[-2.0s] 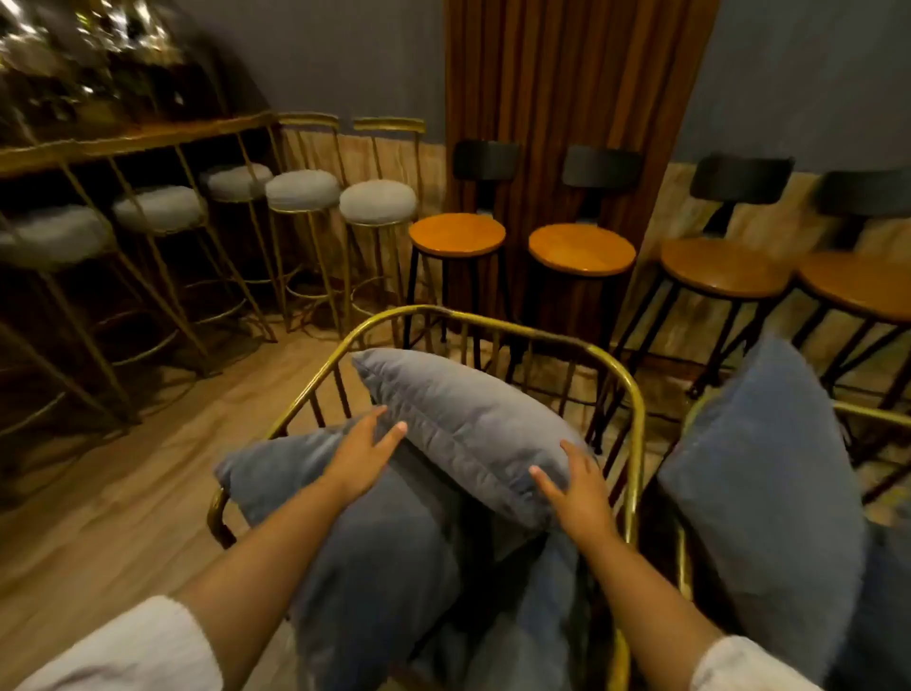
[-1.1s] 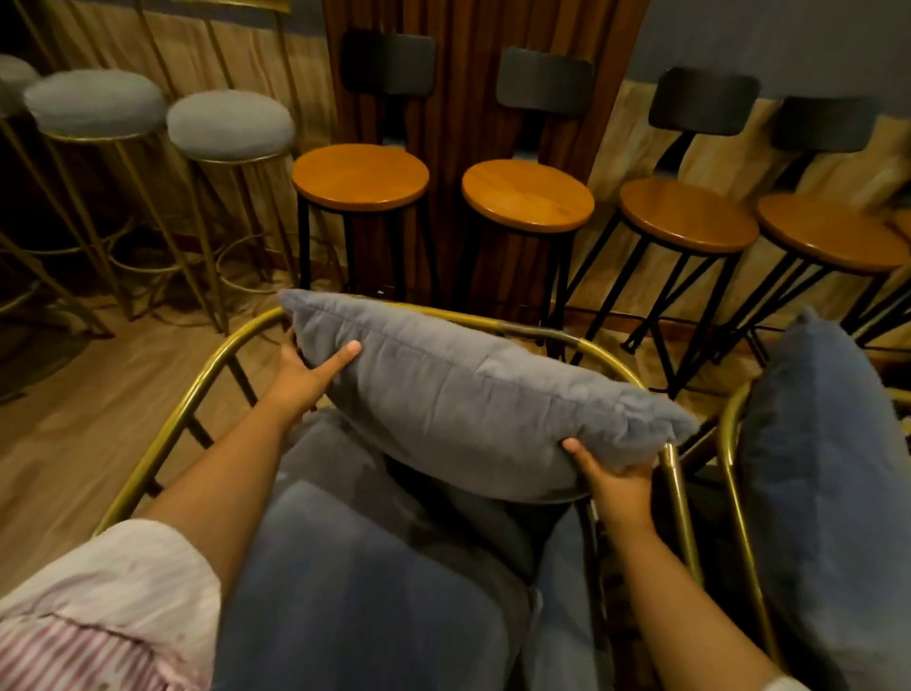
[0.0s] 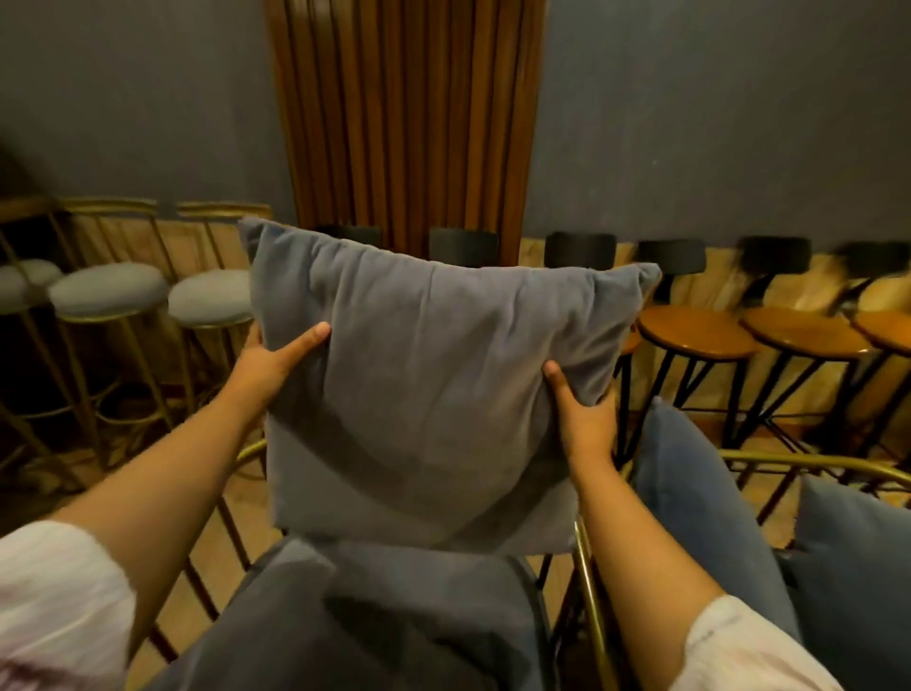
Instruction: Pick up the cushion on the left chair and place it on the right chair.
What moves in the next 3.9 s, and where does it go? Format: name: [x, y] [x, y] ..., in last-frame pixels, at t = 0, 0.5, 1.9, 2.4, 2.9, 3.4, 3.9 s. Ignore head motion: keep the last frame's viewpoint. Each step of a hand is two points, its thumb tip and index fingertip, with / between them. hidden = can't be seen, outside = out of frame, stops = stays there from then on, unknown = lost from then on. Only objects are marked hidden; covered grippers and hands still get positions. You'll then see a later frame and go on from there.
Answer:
grey velvet cushion: [431, 392] [615, 331] outside [871, 603] [909, 597] [871, 560] [871, 560]
grey velvet cushion: [292, 648] [292, 648] [292, 648] [292, 648] [292, 648] [292, 648] outside
left hand: [328, 323]/[279, 310] [612, 174]/[491, 117] outside/[849, 405] [897, 541]/[818, 484] [899, 566]/[855, 511] [462, 620]/[433, 564] outside/[125, 664]
right hand: [549, 365]/[594, 364] outside outside outside outside [623, 607]/[615, 573] outside

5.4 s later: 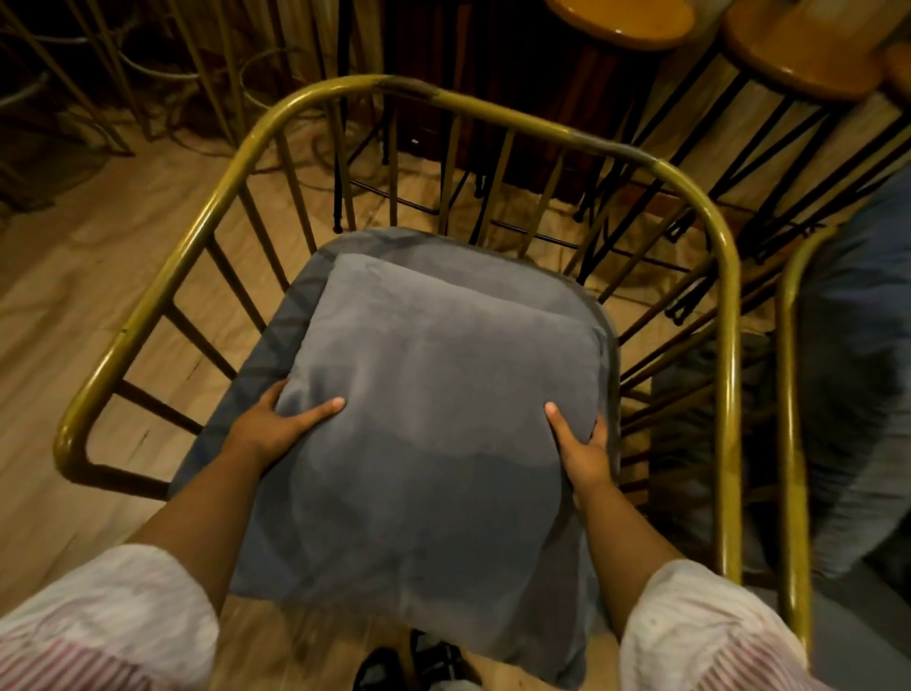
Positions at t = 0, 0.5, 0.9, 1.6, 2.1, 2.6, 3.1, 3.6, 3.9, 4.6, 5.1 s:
grey velvet cushion: outside outside outside outside outside outside outside outside outside [557, 160] [569, 54]
grey velvet cushion: [434, 449] [436, 455] [440, 407] stops
left hand: [342, 400]/[293, 380] [358, 421]/[319, 395] [525, 414]/[489, 372] outside outside outside outside unknown
right hand: [547, 410]/[588, 405] [543, 426]/[567, 424] [705, 419]/[707, 385] outside outside outside outside outside outside [880, 114]/[878, 129] [692, 82]/[760, 86]

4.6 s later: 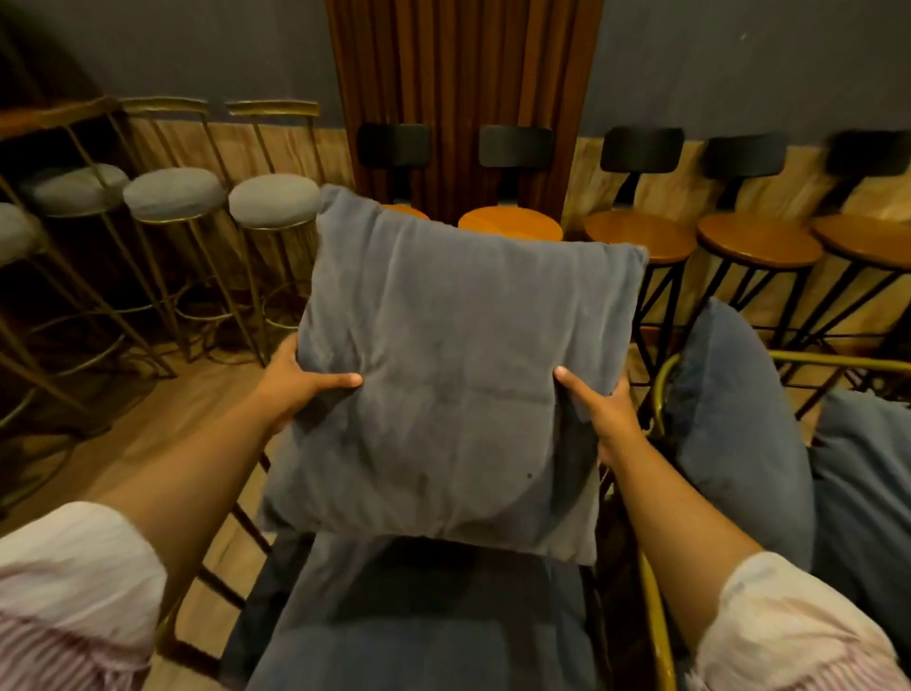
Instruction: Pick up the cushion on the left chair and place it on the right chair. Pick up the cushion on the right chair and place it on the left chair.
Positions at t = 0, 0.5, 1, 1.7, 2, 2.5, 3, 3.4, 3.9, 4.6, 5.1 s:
grey velvet cushion: [455, 382] [468, 303] [458, 355] [450, 362] stops
grey velvet cushion: [737, 427] [737, 427] [737, 427] [737, 427] [737, 427] [737, 427] [737, 427] [737, 427] [770, 461] [744, 455] [797, 441]
left hand: [370, 376]/[316, 332] [401, 310]/[352, 289] [395, 355]/[358, 348] [430, 409]/[410, 387] [501, 431]/[480, 394] [793, 535]/[739, 475] [909, 508]/[815, 446] [769, 420]/[691, 388] [716, 423]/[638, 448] [692, 441]/[639, 475] [780, 446]/[708, 471]
right hand: [557, 367]/[598, 346] [529, 316]/[574, 304] [511, 366]/[547, 358] [513, 403]/[534, 397] [599, 447]/[630, 417] outside outside [906, 403]/[904, 393] [791, 340]/[778, 329] [744, 334]/[728, 326] [808, 353]/[792, 322]

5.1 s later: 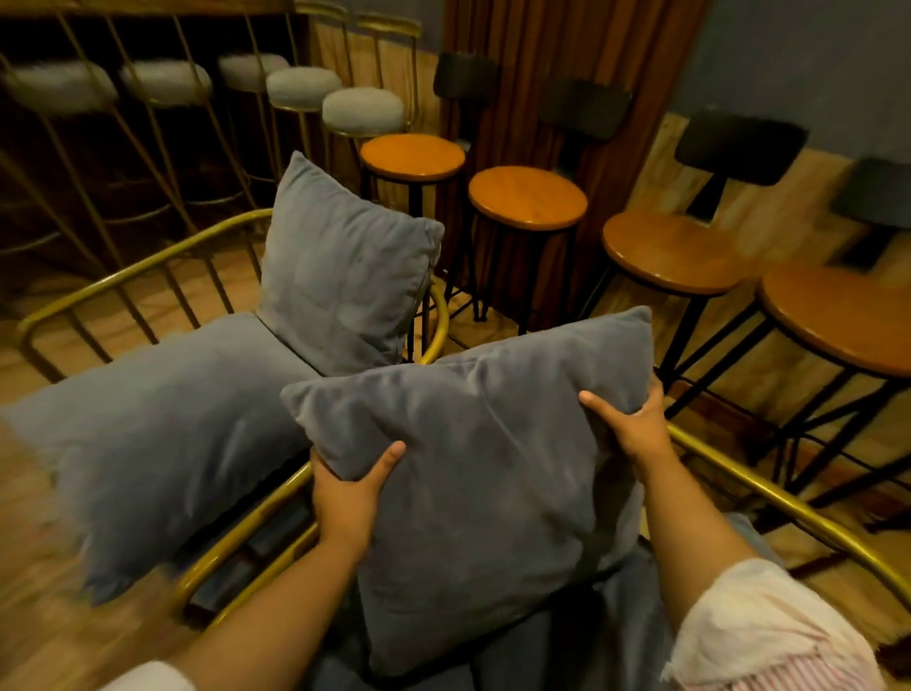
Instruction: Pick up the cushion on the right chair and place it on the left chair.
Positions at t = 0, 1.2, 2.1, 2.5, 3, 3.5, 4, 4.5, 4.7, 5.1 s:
grey velvet cushion: [491, 477] [29, 304] [124, 297] [103, 287] [65, 307] [65, 307] hidden hidden hidden hidden
grey velvet cushion: [598, 627] [598, 627] [598, 627] [598, 627] [598, 627] [598, 627] outside outside outside outside
left hand: [400, 440]/[324, 422] outside [144, 243]/[118, 214] [137, 270]/[126, 234] [238, 431]/[275, 417] outside/[545, 652] [659, 588]/[628, 547] [639, 609]/[617, 580] [605, 610]/[589, 574] [471, 575]/[461, 552]
right hand: [578, 390]/[636, 365] [181, 154]/[296, 169] [215, 252]/[271, 233] [193, 303]/[235, 293] [277, 555]/[323, 545] outside outside outside outside outside

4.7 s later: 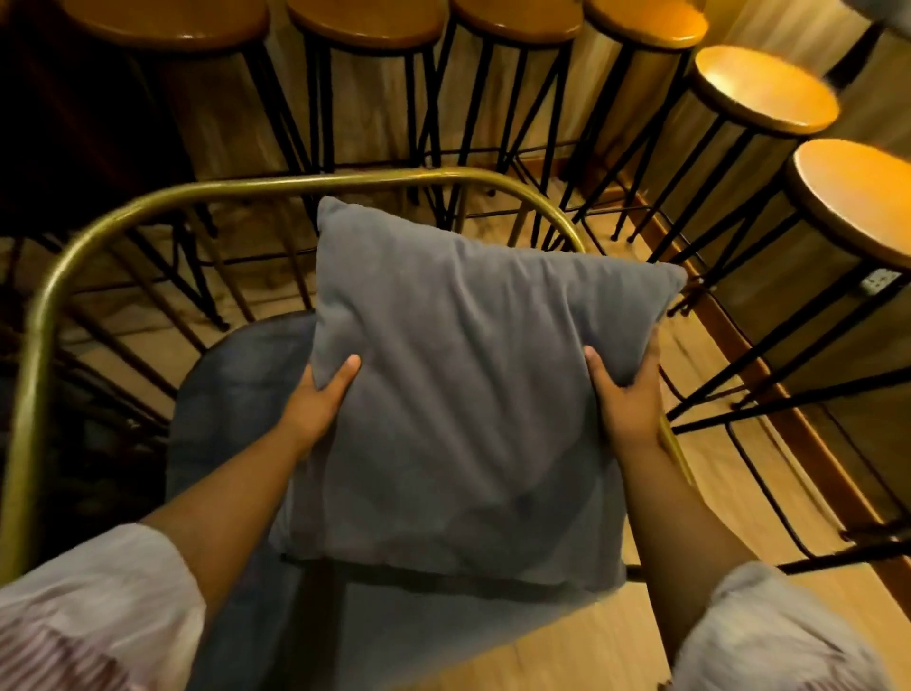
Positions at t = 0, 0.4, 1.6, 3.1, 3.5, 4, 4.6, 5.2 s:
grey velvet cushion: hidden hidden hidden hidden hidden hidden outside [252, 39]
grey velvet cushion: [470, 406] [396, 476] [416, 517] [425, 482] stops
left hand: [356, 352]/[337, 346] [240, 447]/[226, 446] [273, 542]/[239, 536] unknown
right hand: [585, 344]/[653, 317] [469, 364]/[515, 326] [497, 497]/[528, 447] outside outside outside [395, 263]/[436, 197] [430, 143]/[494, 82]

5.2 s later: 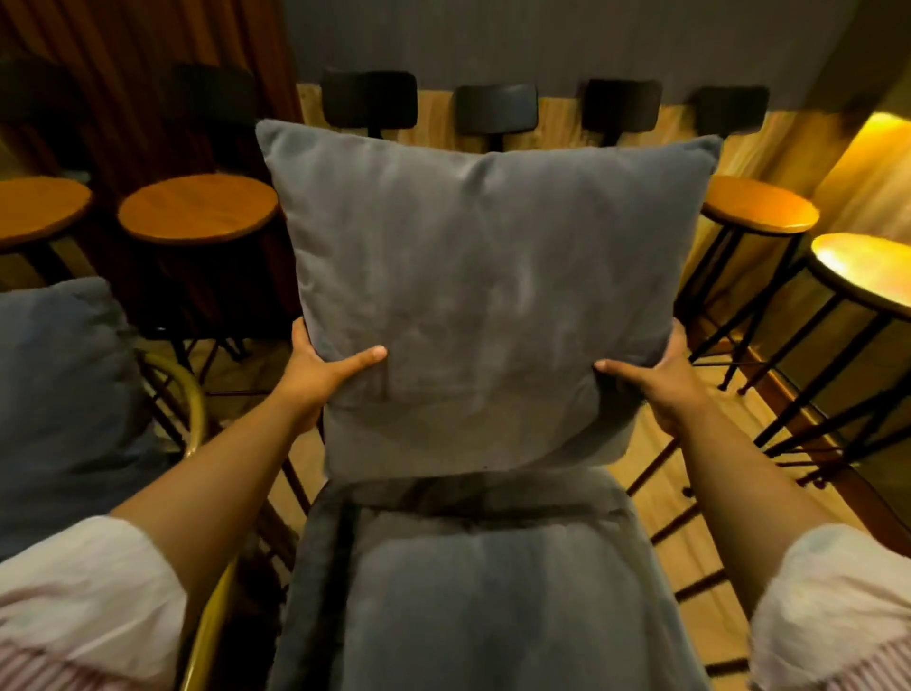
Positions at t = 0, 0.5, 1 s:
grey velvet cushion: [484, 306] [495, 390] [498, 394]
left hand: [381, 345]/[319, 304] [407, 409]/[359, 386] [415, 429]/[370, 414]
right hand: [593, 366]/[643, 311] [581, 425]/[626, 404] [585, 433]/[623, 420]

